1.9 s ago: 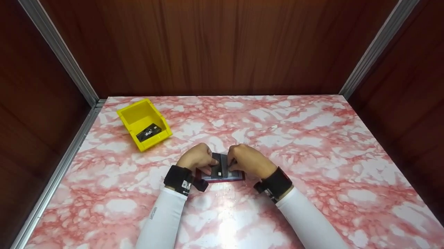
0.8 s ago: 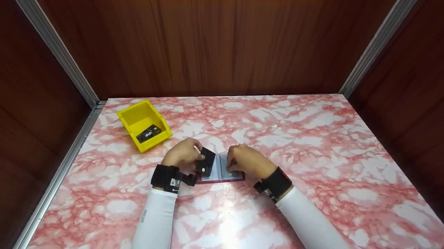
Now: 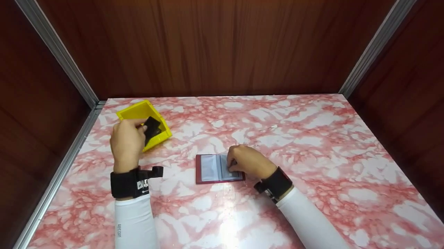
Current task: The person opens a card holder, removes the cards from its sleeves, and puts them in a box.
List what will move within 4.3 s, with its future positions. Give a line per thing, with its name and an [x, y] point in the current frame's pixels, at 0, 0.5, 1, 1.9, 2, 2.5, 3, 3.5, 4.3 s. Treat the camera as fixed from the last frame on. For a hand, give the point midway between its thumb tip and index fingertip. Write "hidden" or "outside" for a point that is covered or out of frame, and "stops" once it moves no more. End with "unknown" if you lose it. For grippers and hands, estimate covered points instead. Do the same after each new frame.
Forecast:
black card: [150, 129] [150, 127] [151, 125] [159, 130] [160, 130] [159, 129] [155, 129] [148, 133] [148, 133]
left hand: [151, 121] [148, 120] [150, 120] [156, 128] [157, 128] [155, 128] [155, 124] [186, 124] [212, 166]

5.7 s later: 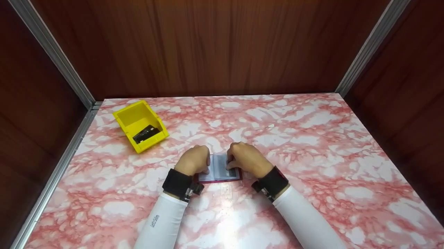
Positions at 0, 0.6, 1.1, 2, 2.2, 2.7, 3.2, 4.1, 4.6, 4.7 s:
left hand: [211, 168] [211, 167] [211, 167] [211, 166] [210, 165] [208, 164] [203, 162] [203, 154] [217, 164] [217, 165]
right hand: [231, 164] [229, 165] [231, 164] [223, 166] [222, 169] [220, 167] [214, 163] [222, 158] [237, 161] [237, 162]

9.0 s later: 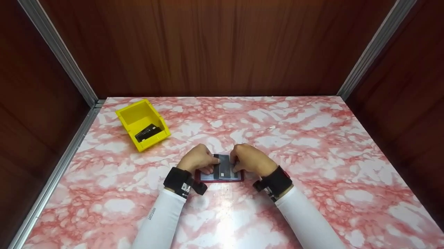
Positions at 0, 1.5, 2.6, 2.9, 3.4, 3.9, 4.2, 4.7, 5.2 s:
black card: [222, 166] [221, 166] [219, 166] [219, 165] [216, 166] [214, 164] [214, 164] [212, 164] [200, 155]
left hand: [220, 161] [221, 161] [219, 161] [218, 162] [217, 161] [215, 161] [215, 161] [214, 159] [203, 148]

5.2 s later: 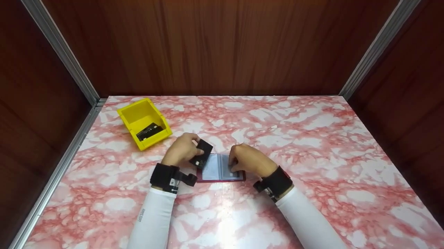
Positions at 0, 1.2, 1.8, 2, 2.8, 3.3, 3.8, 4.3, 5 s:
black card: [201, 154] [155, 127] [156, 127] [156, 127] [156, 128] [155, 128] [148, 132] stops
left hand: [204, 147] [157, 123] [156, 124] [156, 125] [155, 127] [151, 121] [155, 117] [190, 122] [217, 162]

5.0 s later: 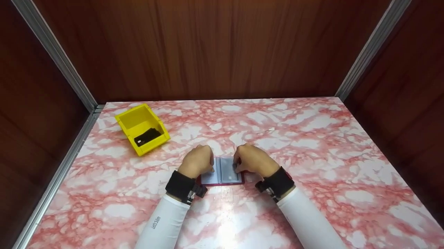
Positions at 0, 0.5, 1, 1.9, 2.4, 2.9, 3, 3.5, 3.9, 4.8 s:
left hand: [216, 166] [214, 168] [213, 168] [209, 167] [210, 167] [209, 167] [209, 166] [205, 152] [212, 158] [222, 169]
right hand: [239, 166] [237, 168] [233, 168] [226, 168] [226, 165] [224, 167] [223, 167] [214, 171] [220, 173] [240, 169]

